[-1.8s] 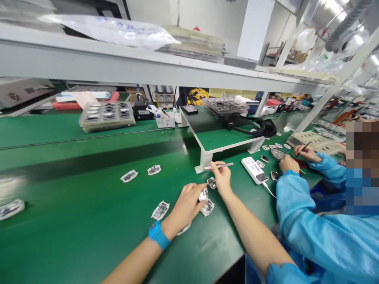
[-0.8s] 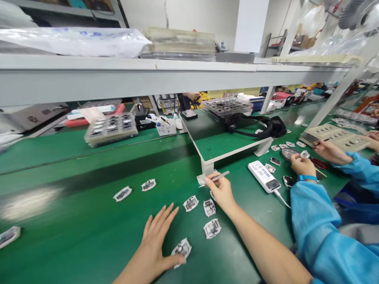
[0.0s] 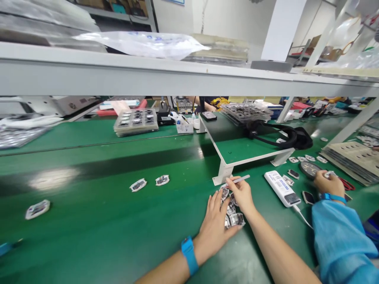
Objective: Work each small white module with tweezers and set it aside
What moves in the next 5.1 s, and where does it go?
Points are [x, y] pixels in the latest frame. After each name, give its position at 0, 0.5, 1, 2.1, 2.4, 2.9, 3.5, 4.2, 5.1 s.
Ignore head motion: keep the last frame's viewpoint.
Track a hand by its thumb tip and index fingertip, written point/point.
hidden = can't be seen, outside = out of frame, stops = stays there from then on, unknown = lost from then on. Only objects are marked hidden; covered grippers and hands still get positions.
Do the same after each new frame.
metal tweezers: [237, 181] [241, 183] [222, 201] [202, 221] [201, 228] [205, 216] [201, 220] [205, 215] [205, 214]
small white module: [162, 180] [162, 180] [171, 207] [186, 240] [182, 240] stops
left hand: [239, 229]/[232, 200] [166, 181]/[157, 172] [180, 207]/[175, 200] [190, 238]/[194, 231] [190, 238]/[193, 228] [183, 231]/[188, 229] [184, 233]/[191, 229] [188, 238]/[190, 226] [188, 241]/[191, 226]
right hand: [227, 179]/[228, 181] [227, 181]/[227, 182] [206, 204]/[214, 201] [186, 229]/[189, 228] [181, 238]/[184, 238] [187, 227]/[192, 225] [188, 228]/[190, 225] [189, 224]/[194, 221] [190, 223]/[195, 222]

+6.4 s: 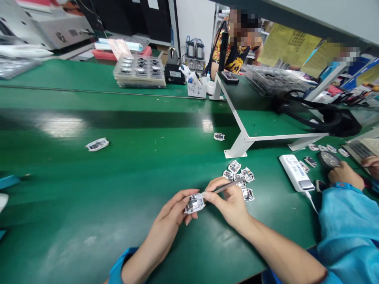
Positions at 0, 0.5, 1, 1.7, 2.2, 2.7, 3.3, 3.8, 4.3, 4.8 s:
metal tweezers: [223, 188] [219, 187] [218, 187] [215, 192] [218, 190] [220, 189] [218, 191] [221, 201] [218, 192] [216, 192]
small white module: [194, 204] [194, 205] [196, 205] [195, 206] [197, 207] [192, 207] [191, 209] [188, 213] [190, 211] [190, 209]
left hand: [193, 194]/[199, 194] [193, 199]/[198, 197] [196, 203]/[201, 197] [197, 208]/[203, 198] [199, 205]/[203, 200] [194, 194]/[198, 197] [197, 196]/[198, 201] [196, 198]/[196, 206] stops
right hand: [203, 193]/[207, 192] [201, 194]/[205, 193] [201, 193]/[205, 192] [201, 197]/[205, 197] [200, 196]/[204, 197] [201, 195]/[204, 193] [200, 198]/[204, 196] [200, 206]/[202, 208] [201, 199]/[202, 199] [201, 197]/[204, 195]

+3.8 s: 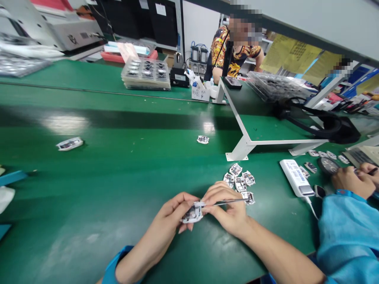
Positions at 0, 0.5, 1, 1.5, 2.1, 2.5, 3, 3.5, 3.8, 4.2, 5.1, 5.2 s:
metal tweezers: [224, 202] [220, 194] [218, 193] [221, 197] [223, 200] [226, 194] [218, 198] [220, 196] [218, 197] [231, 180] [223, 214] [223, 213]
small white module: [193, 212] [195, 210] [194, 209] [194, 210] [195, 208] [197, 207] hidden hidden hidden [155, 139] stops
small white module: [203, 140] [203, 140] [203, 140] [203, 140] [203, 140] [203, 140] [203, 140] [203, 140] [198, 137] [223, 183] [197, 198] [197, 199]
left hand: [199, 199]/[198, 207] [199, 197]/[200, 205] [199, 197]/[199, 205] [199, 197]/[199, 204] [200, 200]/[200, 203] [206, 210]/[202, 200] unknown
right hand: [204, 206]/[205, 209] [203, 200]/[205, 200] [204, 198]/[207, 196] [202, 203]/[204, 205] [203, 202]/[204, 204] [205, 198]/[205, 200] [204, 201]/[206, 197] [207, 198]/[206, 197] [205, 200]/[206, 197] [218, 181]/[221, 178] [200, 209]/[198, 212] [200, 210]/[198, 212]

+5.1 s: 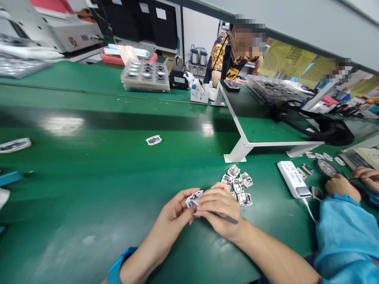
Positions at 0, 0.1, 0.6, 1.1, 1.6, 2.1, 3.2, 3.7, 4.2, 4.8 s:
metal tweezers: [220, 215] [220, 214] [221, 189] [221, 191] [218, 194] [220, 196] [222, 188] [222, 188] [222, 190] [222, 193]
left hand: [203, 202]/[201, 192] [203, 203]/[202, 192] [197, 197]/[200, 195] [197, 198]/[200, 195] [203, 199]/[202, 198] [199, 194]/[200, 194] [200, 203]/[202, 194] [200, 205]/[202, 195] [201, 206]/[201, 195] [200, 198]/[199, 196]
right hand: [197, 210]/[196, 213] [197, 211]/[195, 213] [205, 193]/[207, 192] [206, 193]/[208, 191] [204, 196]/[206, 195] [202, 200]/[204, 201] [205, 193]/[209, 191] [206, 192]/[210, 191] [206, 192]/[208, 193] [204, 196]/[206, 197]

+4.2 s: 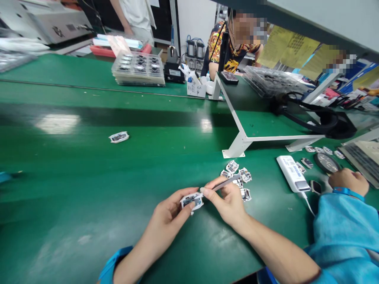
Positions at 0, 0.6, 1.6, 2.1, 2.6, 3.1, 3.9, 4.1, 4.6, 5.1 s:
left hand: [198, 203]/[198, 192] [197, 195]/[196, 193] [190, 193]/[196, 189] [193, 191]/[198, 191] [193, 192]/[197, 193] [193, 195]/[198, 194] [194, 202]/[200, 196] [196, 204]/[199, 195] [197, 205]/[199, 196] [194, 202]/[199, 195]

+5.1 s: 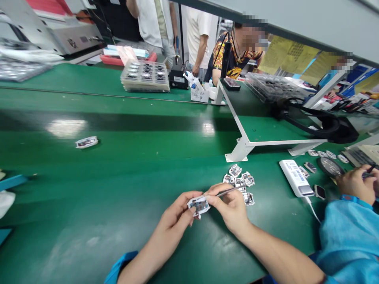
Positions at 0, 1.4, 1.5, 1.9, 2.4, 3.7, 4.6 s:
metal tweezers: [220, 193] [220, 194] [220, 194] [221, 195] [221, 195] [227, 212] [222, 201]
small white module: [198, 205] [197, 205] [198, 205] [198, 206] [197, 208] [193, 209] [194, 212]
left hand: [199, 205]/[204, 198] [198, 207]/[203, 199] [197, 206]/[203, 199] [198, 206]/[203, 198] [200, 206]/[205, 200] [198, 195]/[199, 202] [201, 199]/[201, 207]
right hand: [207, 197]/[209, 196] [205, 197]/[208, 196] [205, 197]/[208, 197] [205, 199]/[207, 199] [205, 199]/[208, 198] [203, 213]/[202, 212] [204, 204]/[203, 204]

